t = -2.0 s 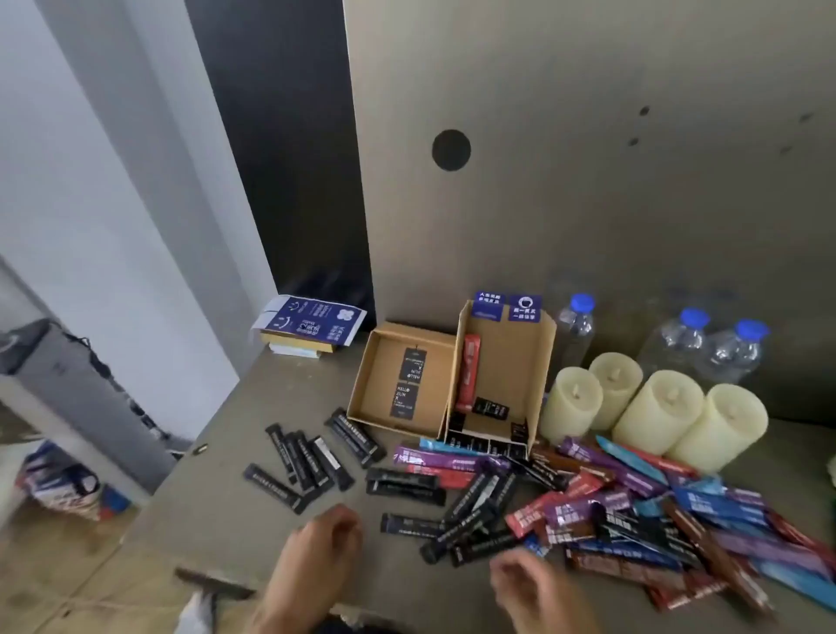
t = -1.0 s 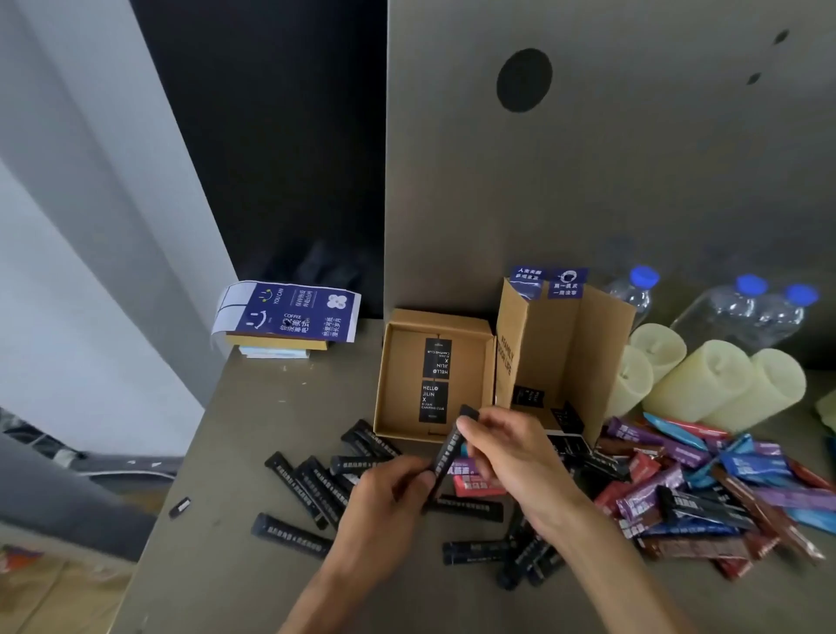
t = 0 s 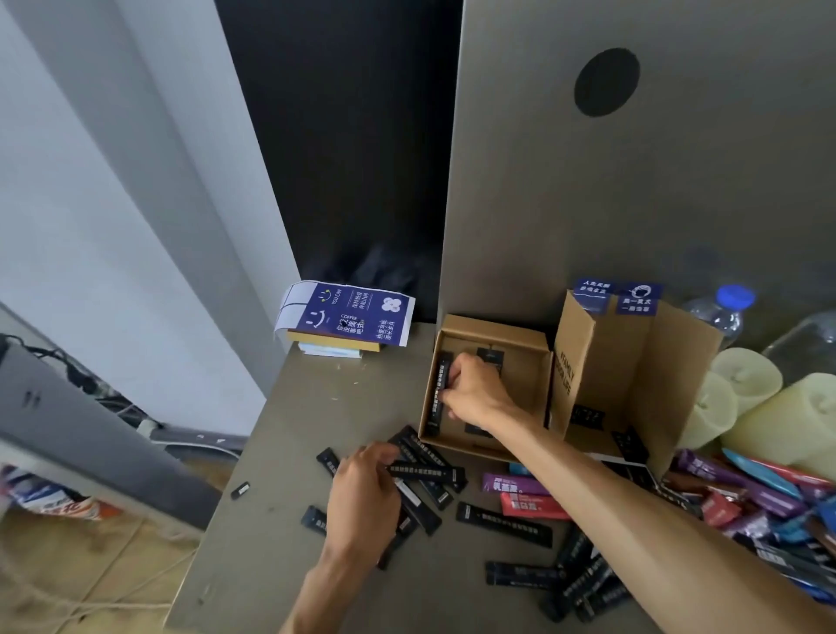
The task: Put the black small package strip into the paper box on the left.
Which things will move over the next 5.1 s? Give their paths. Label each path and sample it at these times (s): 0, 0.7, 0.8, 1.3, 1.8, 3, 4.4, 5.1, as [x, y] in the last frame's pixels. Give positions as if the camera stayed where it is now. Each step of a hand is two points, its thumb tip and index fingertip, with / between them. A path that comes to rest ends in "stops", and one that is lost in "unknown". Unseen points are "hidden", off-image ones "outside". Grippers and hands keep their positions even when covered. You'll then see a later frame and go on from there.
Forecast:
black stick sachet: [425, 473] [430, 474] [434, 476] [429, 476] [423, 478] [457, 396] stops
black stick sachet: [415, 459] [415, 459] [415, 459] [415, 459] [415, 459] [415, 459] [415, 459] [446, 446]
left hand: [370, 476]/[399, 447] [398, 454]/[413, 421] [403, 453]/[422, 422] [395, 462]/[410, 437] [393, 477]/[405, 473] [417, 443]/[434, 412] [375, 492]/[405, 471] [426, 415]/[427, 419]
right hand: [444, 397]/[444, 380] [455, 452]/[462, 436] [471, 461]/[472, 446] [492, 453]/[491, 449] [474, 475]/[473, 459] [461, 406]/[464, 407] [447, 470]/[458, 453] [463, 470]/[460, 475]

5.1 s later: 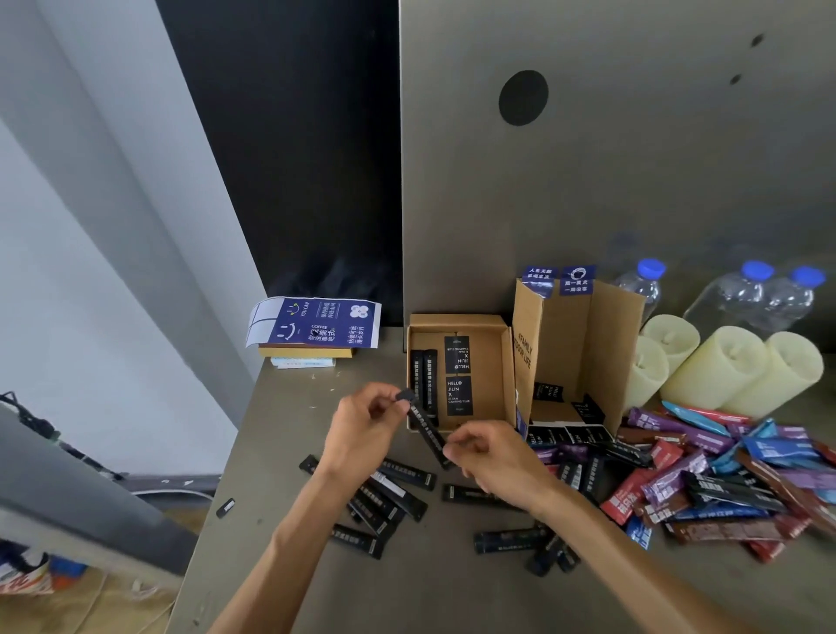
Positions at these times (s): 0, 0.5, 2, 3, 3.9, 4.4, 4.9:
black stick sachet: [426, 427] [454, 379] [446, 384] [443, 376] stops
black stick sachet: [470, 495] [470, 495] [470, 495] [488, 470] [503, 377] [500, 377] [497, 384]
left hand: [404, 402]/[406, 405] [387, 410]/[410, 385] [392, 440]/[412, 409] [448, 490]/[450, 493] [494, 393]/[495, 387] [486, 394]/[488, 392] [488, 398]/[490, 394]
right hand: [444, 447]/[442, 453] [458, 394]/[456, 395] [452, 394]/[454, 402] [492, 454]/[498, 477] [529, 424]/[525, 428] [531, 424]/[526, 428] [548, 429]/[541, 432]

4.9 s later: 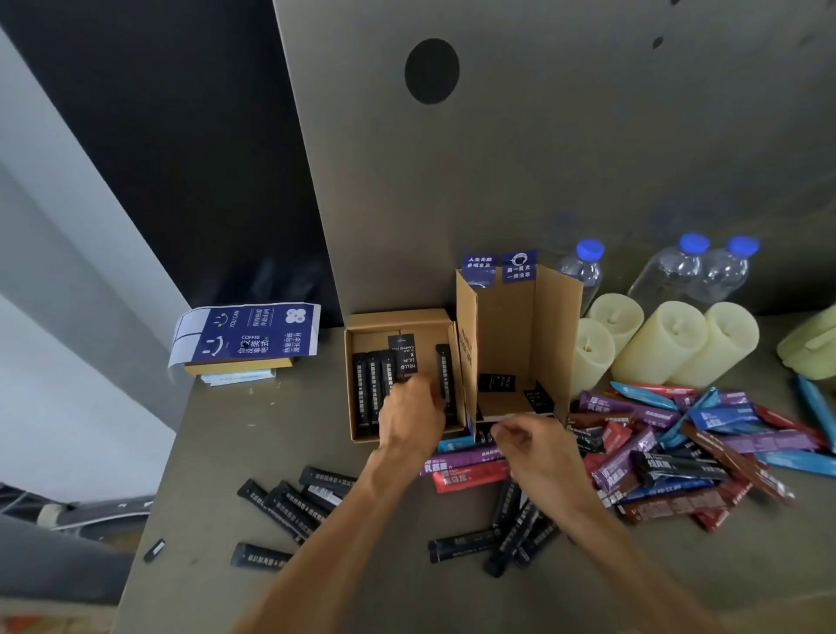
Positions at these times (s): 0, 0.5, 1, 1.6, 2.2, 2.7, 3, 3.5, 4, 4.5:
black stick sachet: [512, 540] [512, 540] [538, 529] [521, 474] [455, 448] [434, 380] stops
black stick sachet: [506, 505] [506, 505] [506, 505] [506, 505] [506, 505] [506, 505] [506, 505] [506, 505] [506, 505] [515, 477]
left hand: [435, 399]/[438, 395] [508, 535]/[502, 520] [518, 534]/[517, 528] [515, 474]/[518, 480] [440, 467]/[447, 472] [428, 389]/[429, 394] [426, 397]/[428, 402] [432, 389]/[428, 388] [433, 393]/[431, 391] [521, 488]/[512, 482]
right hand: [494, 429]/[488, 432] [562, 511]/[560, 519] [559, 500]/[560, 502] [570, 492]/[562, 476] [473, 409]/[471, 408] [470, 402]/[471, 415] [470, 402]/[472, 413] [469, 403]/[471, 413] [495, 430]/[493, 427] [574, 479]/[568, 480]

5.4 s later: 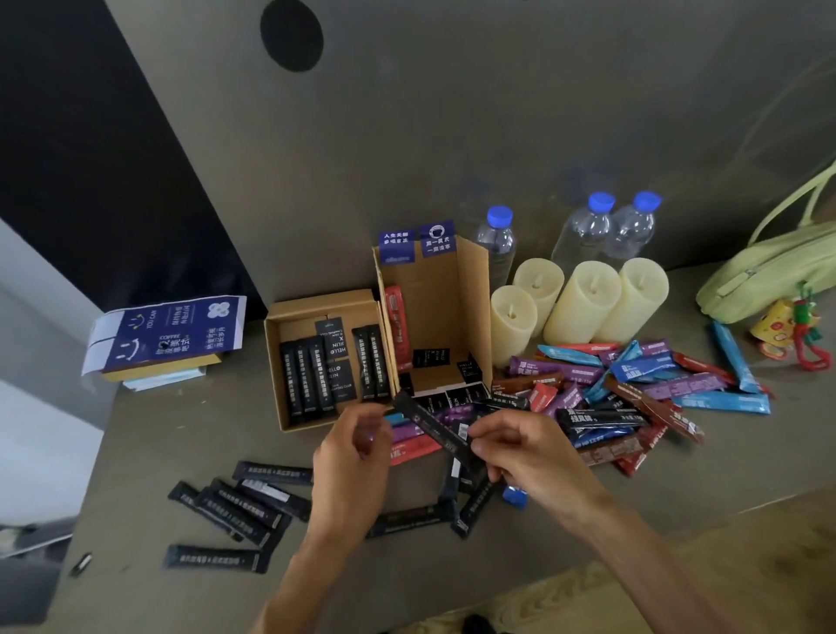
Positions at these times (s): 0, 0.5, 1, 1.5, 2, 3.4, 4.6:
black stick sachet: [438, 430] [403, 421] [398, 402] [358, 383] [351, 362] stops
black stick sachet: [410, 520] [410, 520] [410, 520] [410, 520] [410, 520] [412, 515] [346, 432]
left hand: [386, 427]/[389, 407] [362, 413]/[367, 410] [344, 428]/[346, 412] [333, 407]/[337, 400] [344, 379]/[346, 380] [397, 527]/[396, 500] [328, 432]/[334, 435]
right hand: [473, 447]/[468, 439] [443, 418]/[437, 436] [432, 401]/[423, 381] [392, 373]/[387, 361] [389, 388]/[393, 384] [449, 484]/[445, 490] [369, 479]/[372, 490]

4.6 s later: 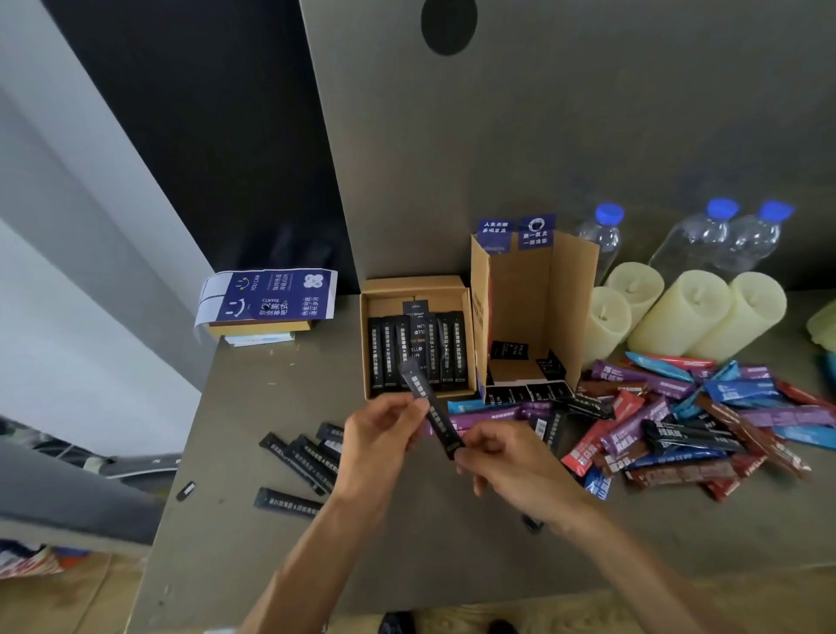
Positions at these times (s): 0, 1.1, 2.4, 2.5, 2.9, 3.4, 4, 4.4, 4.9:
black stick sachet: [432, 408] [416, 339] [382, 332] stops
black stick sachet: [332, 433] [332, 433] [353, 438] [353, 439] [346, 431] [376, 392] [375, 353] stops
left hand: [424, 403]/[427, 407] [413, 353]/[407, 347] [328, 420]/[325, 420] [330, 420]/[327, 417] [327, 402]/[328, 402] [345, 359]/[350, 351] [336, 388]/[368, 362] [335, 387]/[368, 359] [323, 395]/[350, 365]
right hand: [457, 454]/[458, 465] [467, 380]/[480, 375] [376, 434]/[377, 428] [374, 437]/[373, 429] [372, 447]/[375, 451] [390, 412]/[390, 414] [382, 368]/[380, 369] stops

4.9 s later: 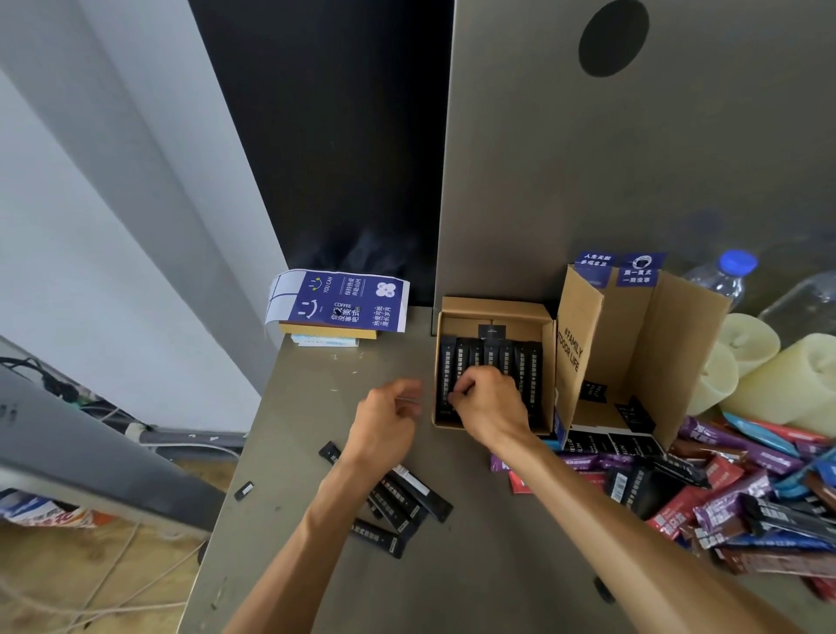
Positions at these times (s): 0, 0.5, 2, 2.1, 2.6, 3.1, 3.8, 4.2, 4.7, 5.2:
black stick sachet: [388, 506] [370, 504] [463, 378] stops
black stick sachet: [333, 455] [333, 455] [333, 455] [333, 455] [333, 455] [333, 455] [333, 455] [348, 485] [345, 482] [367, 482]
left hand: [393, 415]/[422, 386] [330, 469]/[347, 458] [426, 400]/[439, 388] [426, 399]/[438, 389] [425, 398]/[434, 386] [426, 398]/[435, 386] [323, 445]/[322, 442] [324, 449]/[324, 451] [335, 461]/[324, 453] [353, 447]/[350, 465]
right hand: [449, 391]/[451, 392] [422, 487]/[427, 493] [476, 388]/[469, 393] [472, 387]/[468, 391] [465, 386]/[469, 388] [463, 387]/[467, 389] [400, 488]/[399, 502] [389, 481]/[386, 488] [364, 495]/[371, 493] [385, 478]/[392, 479]

